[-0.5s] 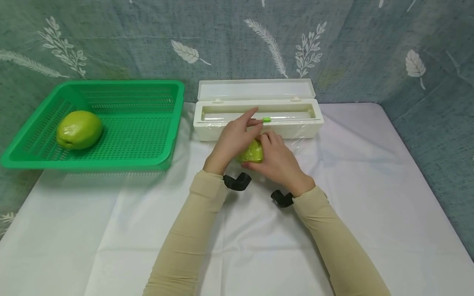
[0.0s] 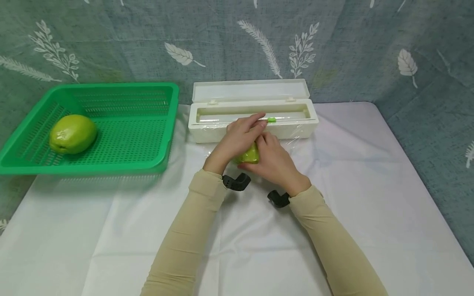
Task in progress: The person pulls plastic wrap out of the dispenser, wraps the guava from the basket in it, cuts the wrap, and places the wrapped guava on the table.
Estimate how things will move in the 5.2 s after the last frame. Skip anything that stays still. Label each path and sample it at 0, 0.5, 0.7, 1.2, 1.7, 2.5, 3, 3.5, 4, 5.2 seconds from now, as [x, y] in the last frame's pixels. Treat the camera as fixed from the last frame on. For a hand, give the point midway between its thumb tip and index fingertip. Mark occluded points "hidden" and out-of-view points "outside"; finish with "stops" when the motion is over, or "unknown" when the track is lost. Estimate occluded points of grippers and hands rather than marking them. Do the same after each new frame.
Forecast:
green pear-shaped fruit with stem: [248, 153] [248, 155] [246, 154] [248, 153] [250, 150] [258, 162] [250, 153] stops
small green slide cutter: [271, 120] [278, 121] [278, 121] [284, 121] [292, 121] [316, 119] stops
left hand: [257, 118] [264, 126] [264, 122] [271, 121] [285, 121] [323, 123] [281, 105] [235, 115] [198, 123] [207, 138]

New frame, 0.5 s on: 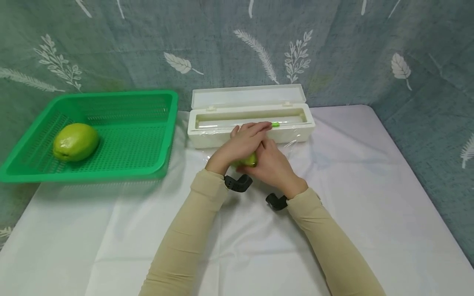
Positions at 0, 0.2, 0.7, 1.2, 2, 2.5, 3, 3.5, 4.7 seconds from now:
green pear-shaped fruit with stem: [246, 159] [244, 157] [246, 157] [248, 154] [256, 166] [248, 157] stops
clear plastic wrap sheet: [250, 156] [247, 154] [248, 152] [250, 149] [249, 151] [249, 152] [243, 152] stops
small green slide cutter: [275, 125] [275, 125] [281, 125] [289, 125] [312, 123] stops
left hand: [261, 130] [261, 127] [268, 125] [281, 125] [318, 126] [276, 110] [232, 120] [196, 128] [205, 142]

